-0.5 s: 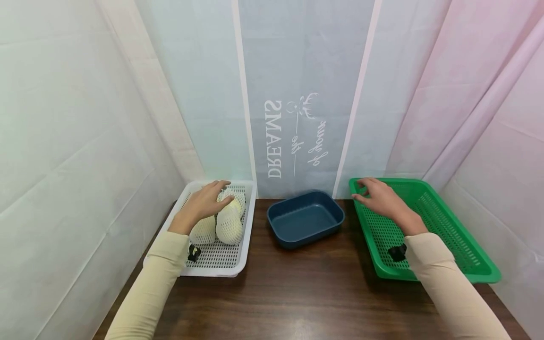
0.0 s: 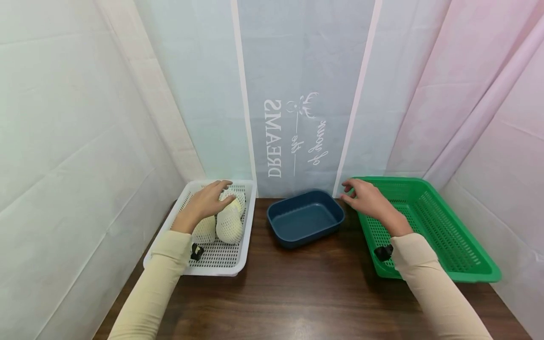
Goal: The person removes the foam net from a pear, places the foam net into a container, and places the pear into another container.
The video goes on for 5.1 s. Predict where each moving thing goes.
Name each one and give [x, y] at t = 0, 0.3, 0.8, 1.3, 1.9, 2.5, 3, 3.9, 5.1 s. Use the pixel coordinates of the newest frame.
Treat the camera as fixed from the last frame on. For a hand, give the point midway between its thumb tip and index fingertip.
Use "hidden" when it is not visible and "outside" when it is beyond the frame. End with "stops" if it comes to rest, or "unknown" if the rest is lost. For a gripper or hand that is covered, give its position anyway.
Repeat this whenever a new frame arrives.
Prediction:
left hand: [236, 191] [237, 191] [237, 190] [238, 191] [239, 192] [239, 191] [238, 191] [235, 193] [236, 202]
right hand: [346, 192] [337, 194] [325, 196] [311, 199] [290, 204] [275, 207] [268, 211] [255, 218] [252, 223]

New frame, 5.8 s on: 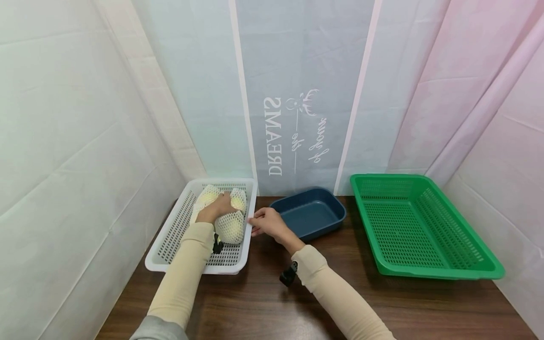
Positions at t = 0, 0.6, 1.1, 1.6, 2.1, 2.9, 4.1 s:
yellow pear: [236, 202] [237, 203] [237, 204] [236, 203] [236, 201] [235, 197] [236, 190]
white foam net: [238, 200] [239, 200] [238, 201] [238, 200] [237, 199] [236, 194] [236, 188]
left hand: [237, 203] [237, 203] [237, 205] [235, 203] [236, 201] [236, 195] [239, 191]

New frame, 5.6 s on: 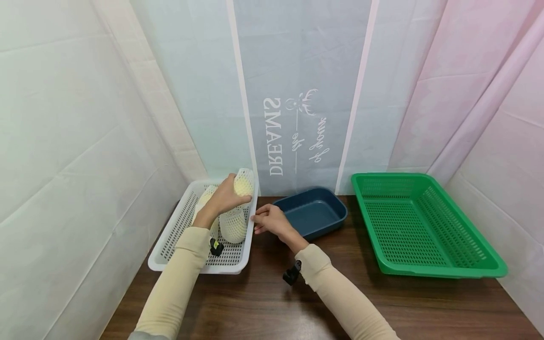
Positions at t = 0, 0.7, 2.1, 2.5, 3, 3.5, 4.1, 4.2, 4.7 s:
yellow pear: [242, 186] [252, 185] [260, 185] [263, 185] [268, 187] [272, 190] [279, 193] [280, 194] [287, 199]
white foam net: [244, 183] [253, 183] [261, 183] [264, 184] [269, 185] [272, 187] [280, 190] [281, 191] [287, 196]
left hand: [248, 188] [258, 185] [269, 183] [272, 184] [276, 187] [281, 189] [288, 192] [290, 193] [295, 197]
right hand: [256, 217] [266, 197] [273, 194] [276, 194] [281, 195] [286, 198] [294, 202] [296, 202] [304, 208]

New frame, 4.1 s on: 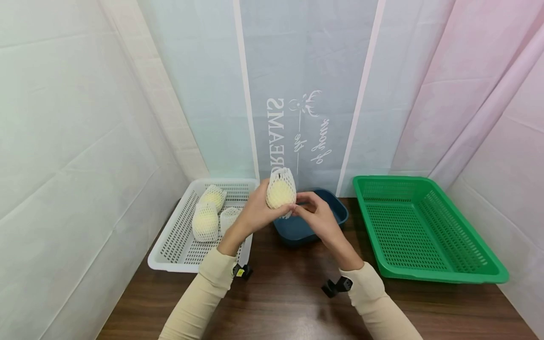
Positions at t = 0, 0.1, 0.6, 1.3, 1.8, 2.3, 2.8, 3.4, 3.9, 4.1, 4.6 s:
yellow pear: [280, 194] [282, 194] [289, 200] [294, 208] [296, 214] [297, 220] [300, 227] [302, 236] [303, 243] [303, 247] [303, 253]
white foam net: [281, 191] [283, 191] [289, 197] [294, 205] [297, 211] [297, 217] [300, 223] [303, 232] [303, 240] [303, 244] [303, 251]
left hand: [290, 193] [291, 194] [297, 198] [303, 206] [305, 213] [305, 218] [306, 226] [306, 235] [307, 243] [308, 248] [308, 256]
right hand: [295, 202] [297, 203] [305, 209] [312, 216] [314, 219] [315, 225] [317, 230] [320, 238] [320, 245] [320, 249] [319, 257]

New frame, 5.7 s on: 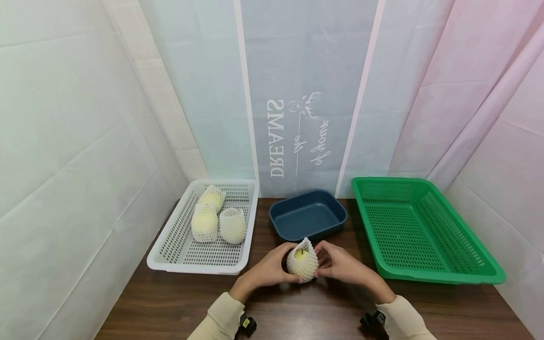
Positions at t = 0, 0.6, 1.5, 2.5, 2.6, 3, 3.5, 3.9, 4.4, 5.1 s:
yellow pear: [302, 263] [303, 264] [304, 263] [303, 264] [303, 264] [303, 266] [303, 266] [303, 265] [304, 260] [307, 251]
right hand: [318, 268] [314, 249] [308, 256] [305, 265] [305, 266] [305, 268] [304, 271] [304, 271] [304, 263] [307, 256]

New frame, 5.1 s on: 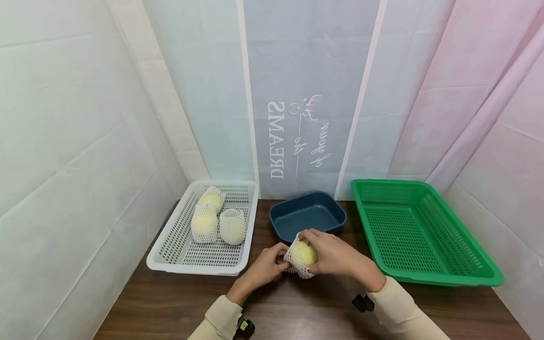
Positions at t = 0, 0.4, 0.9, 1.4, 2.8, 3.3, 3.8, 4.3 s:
yellow pear: [306, 252] [308, 247] [312, 236] [316, 227] [340, 205] [347, 201] [358, 197] [365, 195]
white foam net: [298, 258] [300, 254] [301, 250] [302, 247] [305, 231] [309, 224] [313, 216] [315, 210]
left hand: [297, 262] [297, 260] [298, 256] [297, 251] [300, 240] [303, 233] [308, 225] [312, 219]
right hand: [307, 258] [308, 252] [312, 241] [317, 231] [342, 207] [350, 202] [361, 197] [368, 193]

